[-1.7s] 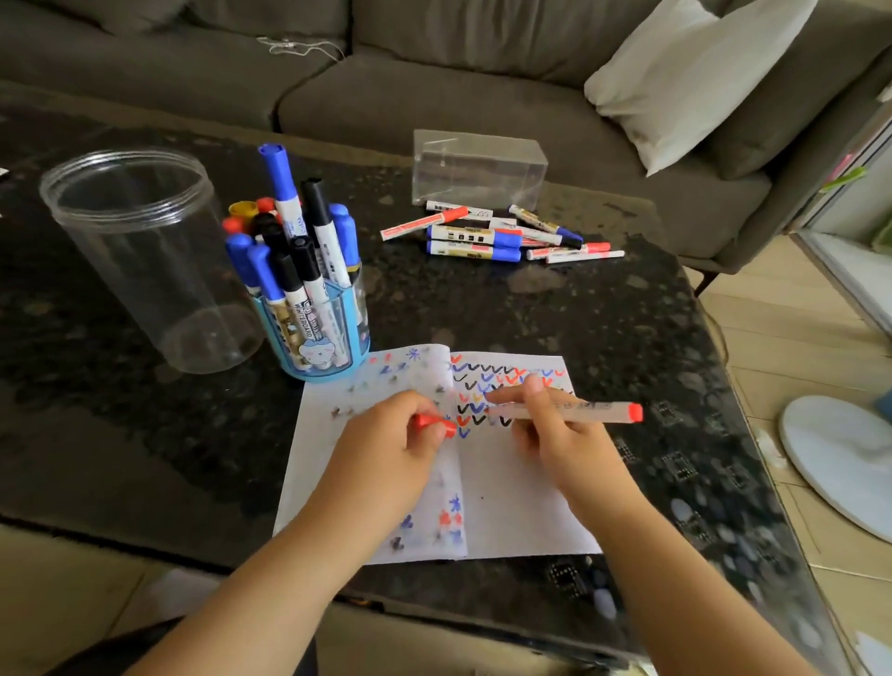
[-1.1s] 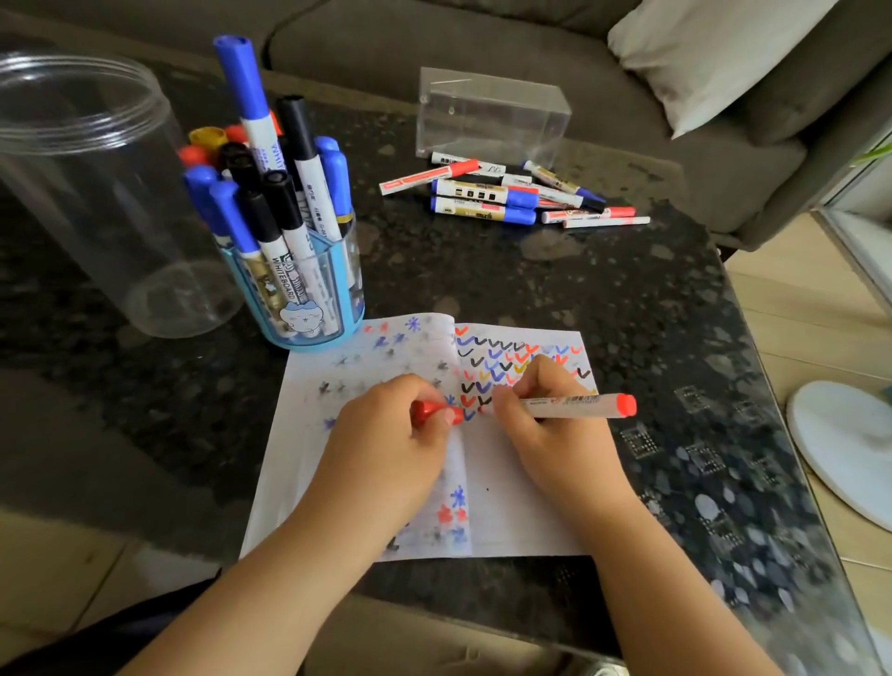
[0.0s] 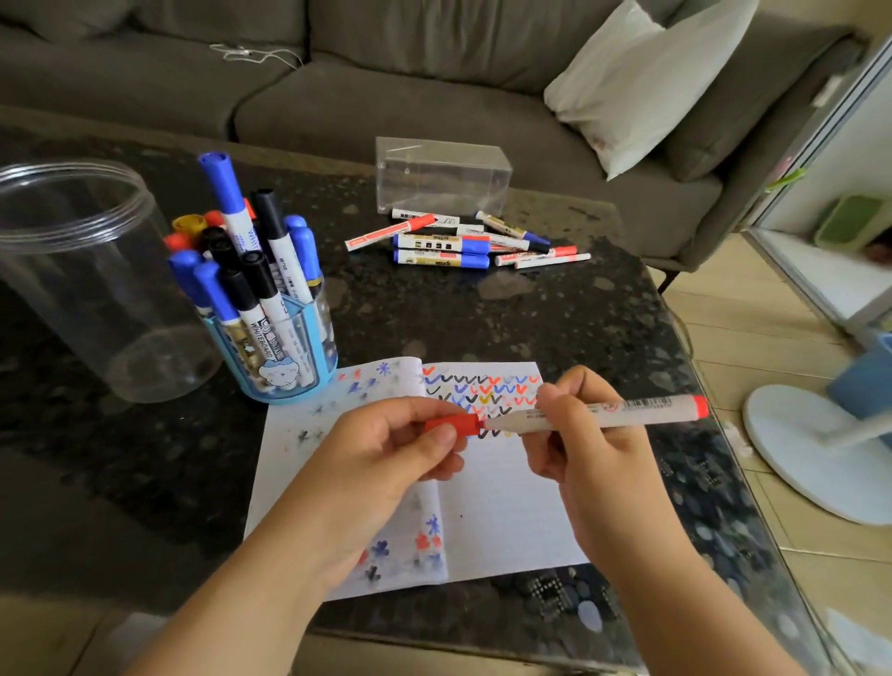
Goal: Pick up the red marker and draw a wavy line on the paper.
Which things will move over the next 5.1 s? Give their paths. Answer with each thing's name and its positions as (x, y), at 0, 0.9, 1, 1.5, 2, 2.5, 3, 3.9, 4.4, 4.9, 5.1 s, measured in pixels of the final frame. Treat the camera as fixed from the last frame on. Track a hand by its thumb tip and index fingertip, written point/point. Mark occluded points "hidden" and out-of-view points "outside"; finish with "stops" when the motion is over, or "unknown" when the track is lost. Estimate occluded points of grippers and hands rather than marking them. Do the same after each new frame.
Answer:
red-capped white marker: (592, 415) (422, 348) (398, 359) (455, 335) (451, 269) (355, 255) (331, 196) (287, 194) (283, 200) (325, 202) (323, 214)
red marker cap: (452, 425) (354, 367) (336, 370) (462, 288) (508, 242) (385, 220) (353, 142) (275, 127) (273, 136) (331, 156) (330, 170)
left hand: (453, 431)/(472, 412) (356, 357)/(360, 375) (337, 355)/(334, 378) (339, 345)/(307, 279) (268, 370)/(225, 299) (281, 381)/(249, 317) (269, 363)/(224, 290) (267, 361)/(226, 287) (269, 354)/(237, 288) (273, 361)/(233, 282) (276, 358)/(214, 277)
right hand: (538, 390)/(558, 431) (434, 354)/(418, 399) (440, 372)/(431, 369) (421, 348)/(427, 344) (424, 240)/(412, 251) (311, 239)/(306, 248) (281, 177)/(293, 201) (228, 170)/(265, 191) (228, 187)/(245, 196) (279, 192)/(283, 204) (274, 205)/(282, 219)

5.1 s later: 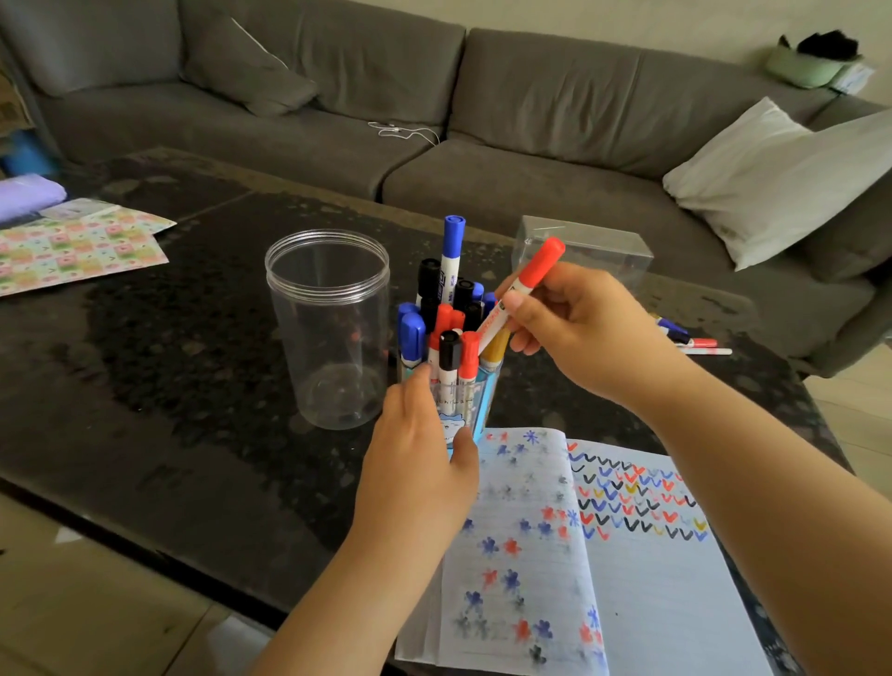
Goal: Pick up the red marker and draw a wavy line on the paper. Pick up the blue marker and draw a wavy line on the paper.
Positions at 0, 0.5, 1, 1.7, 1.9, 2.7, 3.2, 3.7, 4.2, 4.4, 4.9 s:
red-capped white marker: (517, 294) (545, 248) (393, 211) (355, 358) stops
blue marker with gold label: (577, 334) (577, 334) (577, 334) (577, 334) (577, 334) (577, 334) (573, 340) (595, 369) (737, 575) (716, 596) (661, 539)
red marker cap: (542, 262) (585, 197) (429, 155) (357, 331) stops
blue marker cap: (618, 342) (618, 342) (618, 342) (618, 342) (618, 342) (618, 342) (611, 348) (636, 380) (755, 485) (725, 503) (674, 509)
left hand: (469, 417)/(433, 340) (458, 404)/(435, 349) (330, 345)/(299, 261) (348, 350)/(349, 348) (421, 366)/(422, 358) (592, 390)/(598, 383) (590, 401)/(597, 390) (586, 408)/(593, 396) (683, 464)/(682, 468) (686, 484)/(729, 501) (664, 484)/(676, 499)
right hand: (507, 291)/(500, 299) (535, 229)/(532, 240) (395, 167)/(399, 180) (357, 269)/(354, 268) (484, 314)/(481, 311) (623, 363)/(629, 329) (600, 344)/(609, 325) (608, 381)/(610, 370) (728, 507)/(673, 515) (707, 502)/(677, 546) (665, 520)/(634, 563)

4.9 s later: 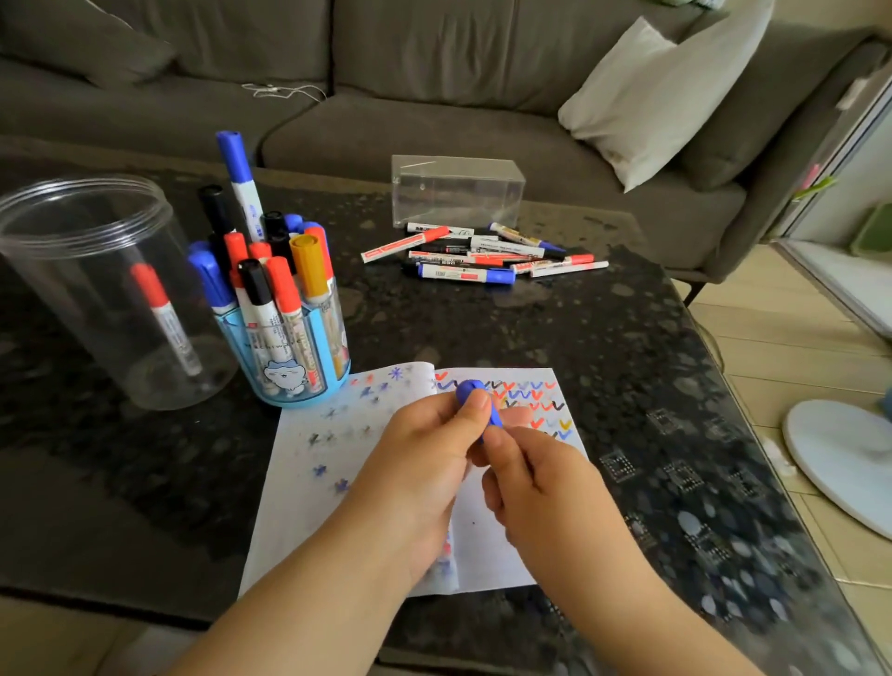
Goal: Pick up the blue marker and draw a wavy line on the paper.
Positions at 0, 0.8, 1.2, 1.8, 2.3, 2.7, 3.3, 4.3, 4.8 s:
blue marker with gold label: (495, 439) (498, 506) (592, 636) (573, 428) (559, 431) (552, 437) (592, 416) (531, 444) (511, 453)
blue marker cap: (477, 401) (476, 446) (408, 437) (427, 449) (444, 463) (444, 463) (443, 439) (454, 481) (437, 473)
left hand: (488, 384)/(511, 398) (447, 408)/(473, 433) (412, 404)/(432, 423) (435, 460)/(431, 433) (454, 449)/(449, 429) (455, 448)/(447, 430) (443, 434)/(450, 416) (472, 478)/(481, 479) (451, 459)/(475, 440)
right hand: (488, 418)/(470, 468) (489, 500)/(473, 483) (538, 525)/(507, 551) (518, 396)/(506, 422) (509, 425)/(527, 446) (501, 429)/(530, 451) (540, 394)/(561, 422) (539, 393)/(508, 442) (543, 411)/(583, 452)

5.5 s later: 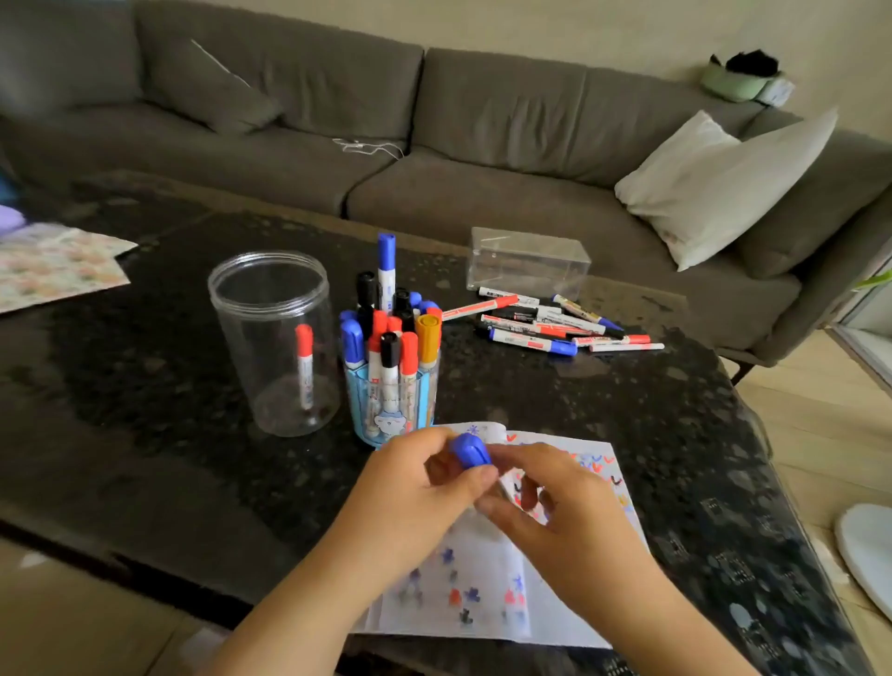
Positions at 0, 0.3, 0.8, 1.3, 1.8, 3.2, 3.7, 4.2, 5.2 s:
blue marker with gold label: (491, 471) (385, 384) (292, 331) (281, 360) stops
blue marker with gold label: (532, 342) (532, 342) (532, 342) (532, 342) (532, 342) (664, 570) (590, 550) (642, 606) (608, 635)
blue marker cap: (470, 450) (390, 343) (301, 279) (256, 355) stops
blue marker cap: (563, 348) (563, 348) (563, 348) (563, 348) (563, 348) (612, 474) (566, 506) (589, 497) (518, 453)
left hand: (494, 462)/(490, 464) (316, 359)/(320, 379) (221, 331)/(226, 271) (314, 367)/(324, 348) (537, 404)/(551, 382) (602, 455)/(617, 463) (567, 482)/(595, 498) (600, 476)/(638, 527) (537, 440)/(563, 464)
right hand: (469, 498)/(468, 460) (352, 378)/(358, 353) (272, 272)/(272, 269) (337, 284)/(328, 274) (595, 397)/(593, 379) (632, 499)/(591, 532) (570, 532)/(564, 569) (605, 506)/(589, 566) (573, 603)/(576, 658)

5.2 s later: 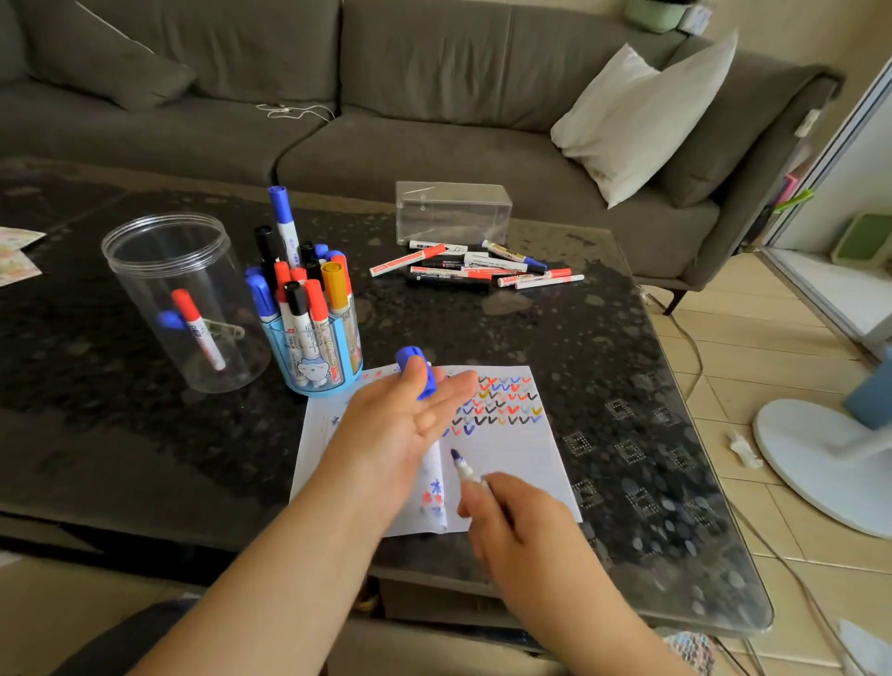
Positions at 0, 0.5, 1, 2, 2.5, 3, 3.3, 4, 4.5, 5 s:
blue marker with gold label: (485, 499) (524, 465) (549, 419) (551, 425) (582, 417) (546, 406) (529, 393) (405, 388) (256, 348) (205, 261)
blue marker cap: (417, 372) (425, 397) (444, 435) (448, 445) (456, 410) (471, 412) (457, 406) (370, 383) (249, 323) (202, 225)
left hand: (427, 357)/(453, 375) (444, 393)/(444, 399) (456, 436)/(452, 419) (462, 437)/(456, 423) (450, 406)/(462, 394) (465, 409)/(476, 399) (449, 395)/(468, 397) (371, 382)/(375, 368) (163, 355)/(147, 316) (110, 316)/(101, 285)
right hand: (462, 483)/(469, 526) (515, 423)/(491, 412) (505, 386)/(503, 407) (499, 417)/(517, 432) (534, 385)/(538, 413) (509, 374)/(530, 400) (484, 356)/(521, 392) (475, 377)/(481, 377) (197, 349)/(197, 332) (159, 206)/(160, 200)

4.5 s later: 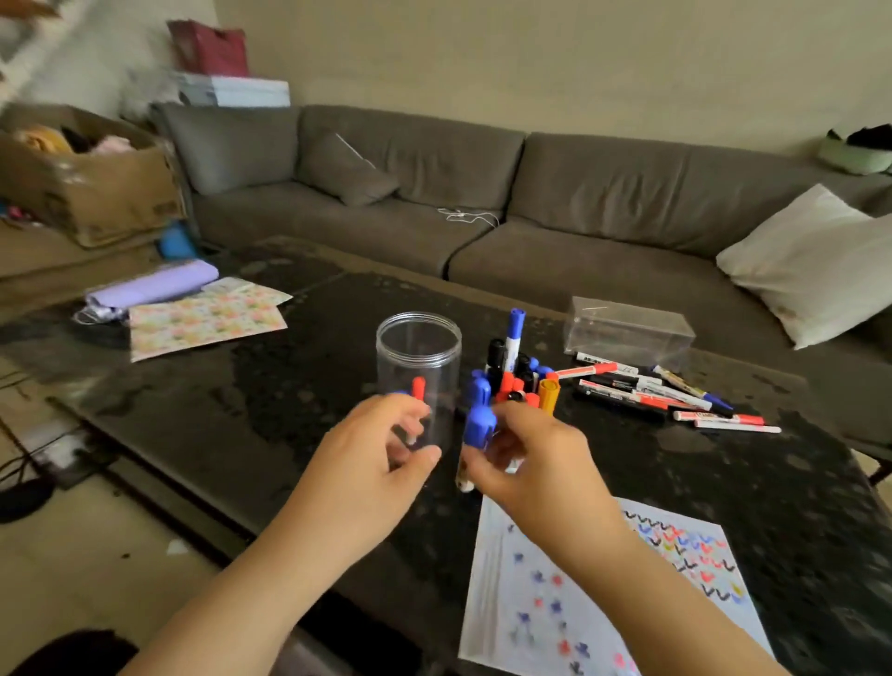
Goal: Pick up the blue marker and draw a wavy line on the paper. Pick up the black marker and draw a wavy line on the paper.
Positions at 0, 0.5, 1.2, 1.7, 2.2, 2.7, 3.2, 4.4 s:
blue marker with gold label: (474, 446) (436, 356) (426, 414) stops
black marker: (619, 403) (619, 403) (619, 403) (619, 403) (619, 403) (616, 406) (615, 414) outside
blue marker cap: (479, 425) (443, 328) (437, 374) stops
black marker cap: (651, 413) (651, 413) (651, 413) (651, 413) (651, 413) (645, 416) (646, 428) (682, 560)
left hand: (437, 448)/(440, 416) (391, 400)/(390, 374) (580, 475)/(582, 467) (656, 459)/(655, 448) (644, 452)/(644, 436) (646, 442)/(648, 430) (630, 448)/(632, 437) (678, 540)/(707, 574)
right hand: (462, 449)/(467, 435) (436, 318)/(432, 311) (627, 457)/(616, 436) (695, 454)/(692, 420) (644, 416)/(645, 398) (649, 424)/(647, 397) (635, 428)/(638, 416) outside

